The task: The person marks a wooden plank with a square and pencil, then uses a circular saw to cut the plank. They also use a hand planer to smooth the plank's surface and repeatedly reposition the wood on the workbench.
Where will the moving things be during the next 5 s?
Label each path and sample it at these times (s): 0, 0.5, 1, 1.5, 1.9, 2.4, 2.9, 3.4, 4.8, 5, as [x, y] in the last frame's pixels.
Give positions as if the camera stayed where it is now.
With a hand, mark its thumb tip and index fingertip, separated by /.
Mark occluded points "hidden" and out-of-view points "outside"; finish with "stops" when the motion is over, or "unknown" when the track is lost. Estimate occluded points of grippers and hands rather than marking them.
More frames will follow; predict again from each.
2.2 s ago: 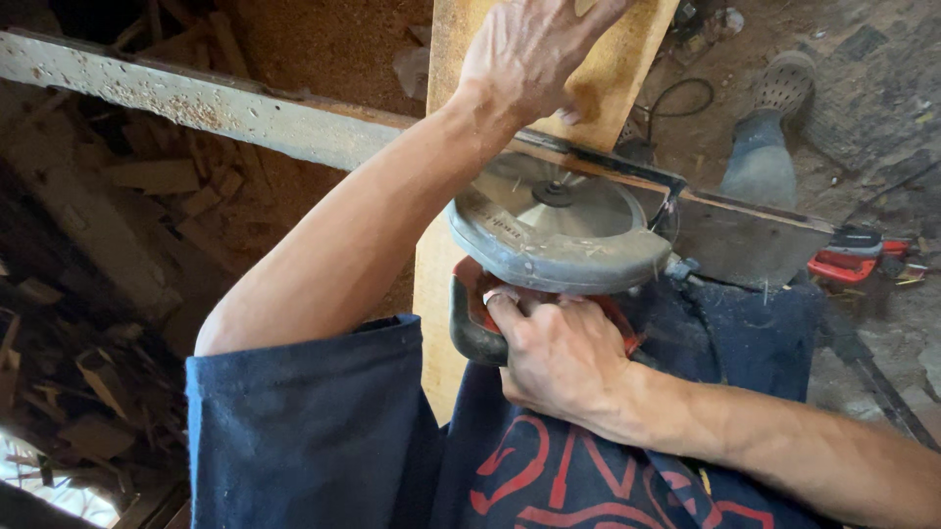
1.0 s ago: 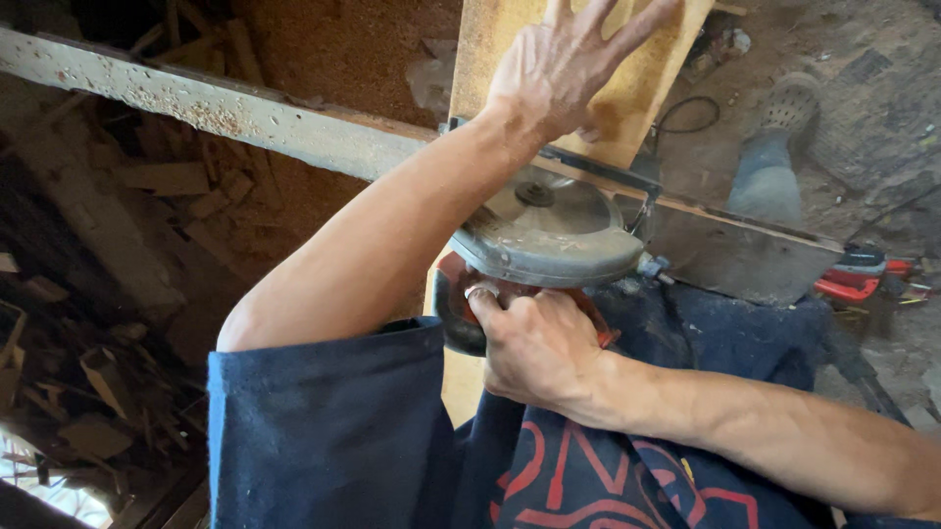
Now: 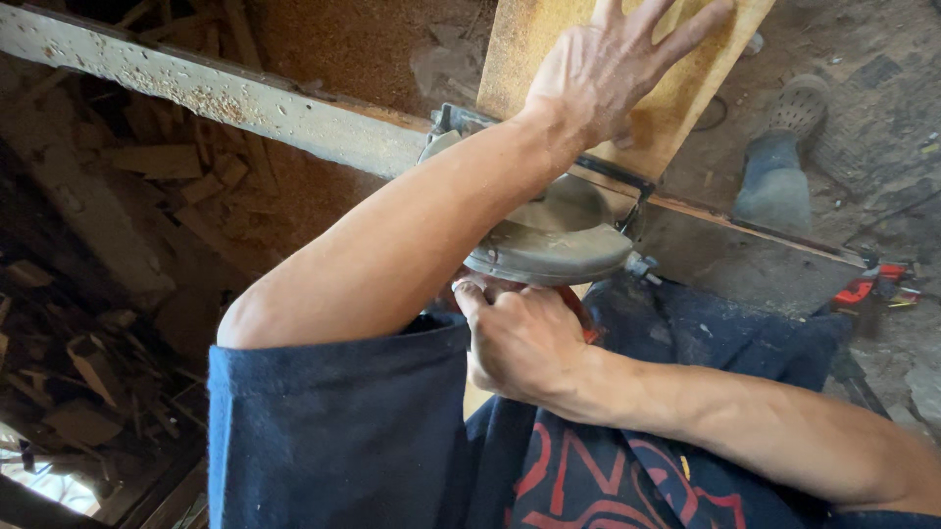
red and grey circular saw: [537, 247] [536, 244] [527, 225] [360, 189] [567, 280] outside [763, 415] [689, 371] [677, 305] [677, 305]
left hand: [608, 134]/outside [614, 130]/outside [618, 139]/outside [625, 108]/outside [601, 61]/[480, 32] [686, 492]/[678, 488] [867, 407]/[866, 406] [752, 416]/[752, 414] [718, 399]/[699, 392] [790, 348]/[761, 338]
right hand: [494, 338]/[469, 285] [450, 335]/[458, 289] [421, 325]/[408, 289] [416, 312]/[396, 270] [571, 379]/[537, 328] outside [803, 456]/[764, 431] [741, 390]/[719, 383] [731, 393]/[715, 373] [802, 324]/[781, 300]

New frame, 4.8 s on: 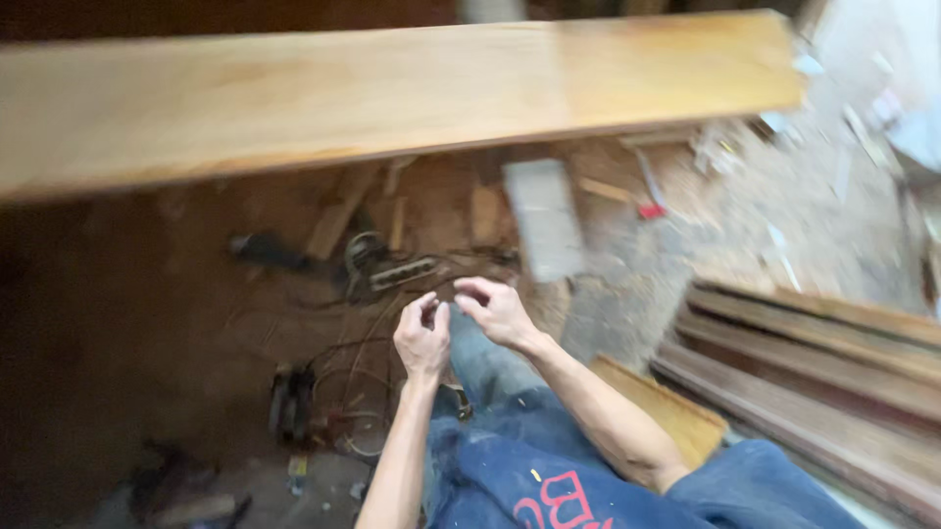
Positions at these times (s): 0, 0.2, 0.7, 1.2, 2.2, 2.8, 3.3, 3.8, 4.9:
long wooden plank: [397, 96] [397, 96] [429, 159] [430, 161] [429, 117] stops
dark pencil: hidden hidden hidden hidden hidden [565, 267] [565, 267] [565, 267] [656, 235]
left hand: [444, 303]/[432, 294] [549, 262]/[540, 246] [656, 138]/[650, 97] [626, 140]/[633, 110] [555, 173]/[546, 158] [550, 346]/[554, 354] [685, 243]/[671, 243] [650, 251]/[641, 249] [640, 255]/[632, 252]
right hand: [462, 300]/[460, 286] [586, 228]/[583, 215] [811, 72]/[806, 80] [789, 85]/[791, 75] [636, 206]/[636, 199] [664, 264]/[666, 272] [729, 280]/[724, 283] [627, 268]/[625, 270] [645, 228]/[651, 240]

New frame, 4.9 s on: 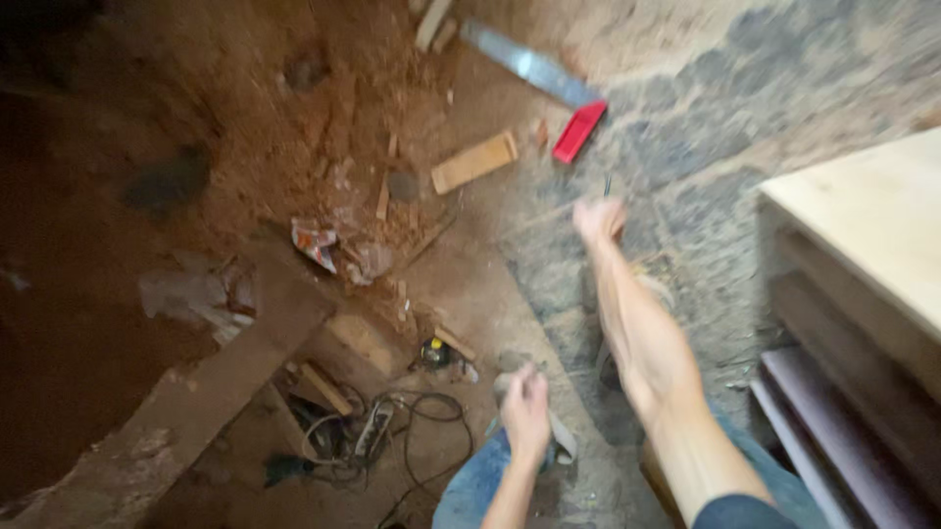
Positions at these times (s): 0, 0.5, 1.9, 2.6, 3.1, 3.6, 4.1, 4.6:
try square with red handle: [576, 100] [580, 108] outside outside outside outside outside outside
dark pencil: [607, 191] hidden outside outside outside outside outside hidden
left hand: [542, 373]/[532, 359] [538, 294]/[528, 284] outside outside outside outside outside outside
right hand: [576, 192]/[612, 189] [571, 137]/[610, 128] outside outside outside outside outside unknown

